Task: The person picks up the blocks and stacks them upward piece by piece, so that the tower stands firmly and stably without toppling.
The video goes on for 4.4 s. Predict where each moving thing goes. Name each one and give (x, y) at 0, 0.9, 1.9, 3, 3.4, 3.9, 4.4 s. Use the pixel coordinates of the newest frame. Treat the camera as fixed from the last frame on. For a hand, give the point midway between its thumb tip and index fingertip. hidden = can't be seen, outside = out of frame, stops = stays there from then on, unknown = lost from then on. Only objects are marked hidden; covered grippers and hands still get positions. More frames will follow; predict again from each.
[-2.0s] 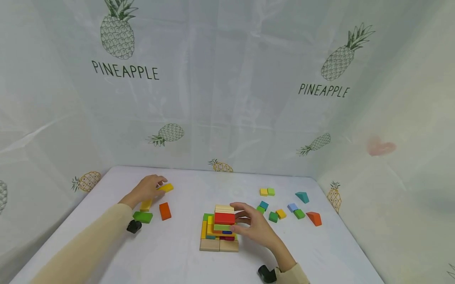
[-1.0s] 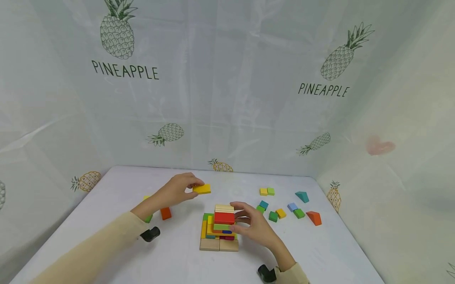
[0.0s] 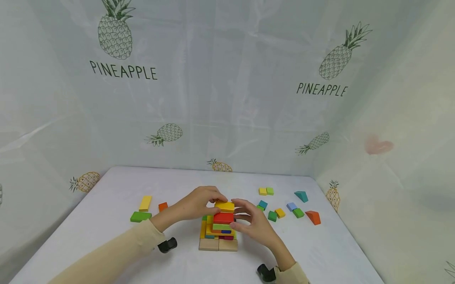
orange rectangular block: (163, 207) (163, 207) (163, 213) (204, 212) (222, 216) stops
left hand: (224, 211) (209, 200) (164, 217) (204, 217) (221, 221) (223, 220) (218, 215)

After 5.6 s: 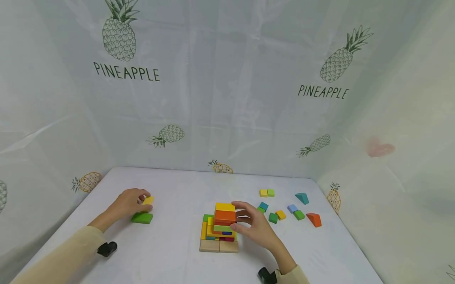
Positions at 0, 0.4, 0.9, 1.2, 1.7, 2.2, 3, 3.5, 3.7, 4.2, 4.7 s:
pale yellow rectangular block: (148, 201) (151, 202) (166, 198) (197, 196) (222, 202) (225, 205) stops
left hand: (148, 206) (148, 205) (166, 202) (197, 201) (224, 208) (226, 209) (222, 206) (171, 205) (158, 212) (148, 222) (147, 223)

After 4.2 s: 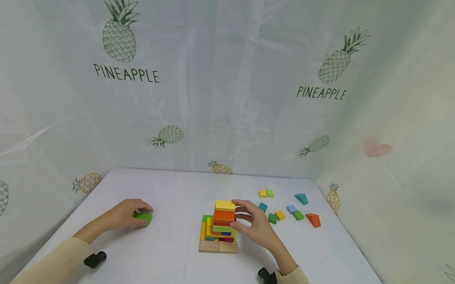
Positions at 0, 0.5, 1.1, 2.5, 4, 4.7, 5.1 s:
green rectangular block: (143, 218) (144, 219) (182, 212) (225, 213) stops
light green cube: hidden hidden hidden hidden (259, 212) (255, 214) (241, 199)
left hand: (148, 222) (146, 224) (184, 216) (226, 212) (223, 213) stops
right hand: (231, 215) (231, 215) (232, 215) (232, 215) (260, 216) (256, 217) (241, 203)

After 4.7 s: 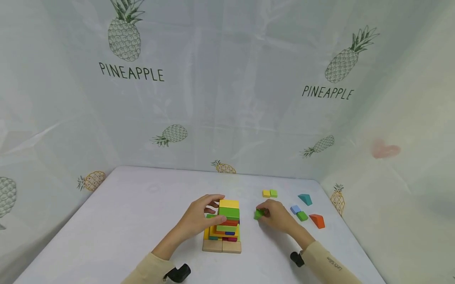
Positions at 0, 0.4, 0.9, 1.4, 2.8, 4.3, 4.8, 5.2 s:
light green cube: (259, 214) (245, 199) (233, 202) (229, 201) (225, 201) stops
teal cube: (266, 208) (266, 208) (266, 208) (266, 208) (266, 208) (237, 202) stops
right hand: (260, 217) (245, 203) (233, 204) (230, 204) (262, 201) (238, 205) (235, 206) (257, 205)

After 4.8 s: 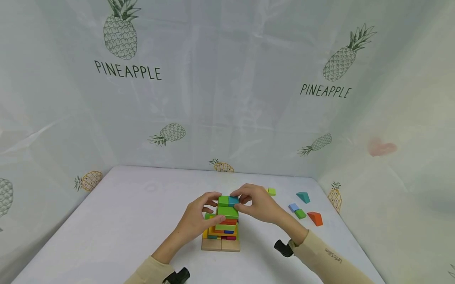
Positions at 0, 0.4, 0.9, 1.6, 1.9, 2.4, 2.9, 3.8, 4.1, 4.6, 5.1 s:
dark green cube: (274, 218) (274, 218) (274, 216) (273, 219) (262, 210) (233, 209) (229, 209) (223, 209) stops
right hand: (233, 205) (256, 204) (277, 218) (275, 223) (265, 215) (234, 213) (232, 217) (227, 216) (250, 208) (284, 214) (283, 217)

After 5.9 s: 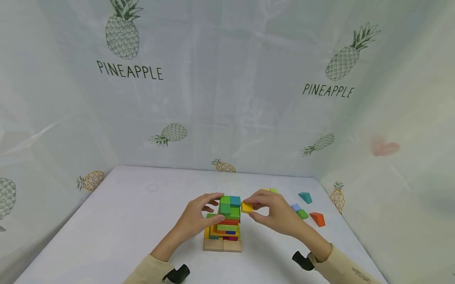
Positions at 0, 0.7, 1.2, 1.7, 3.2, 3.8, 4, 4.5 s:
golden yellow cube: (247, 207) (238, 210) stops
pale yellow cube: (266, 189) (266, 189) (266, 189) (266, 189) (265, 192) (263, 194) (257, 189) (233, 195)
right hand: (248, 212) (240, 215) (238, 217) (235, 210) (267, 195) (264, 197) (258, 192) (232, 199)

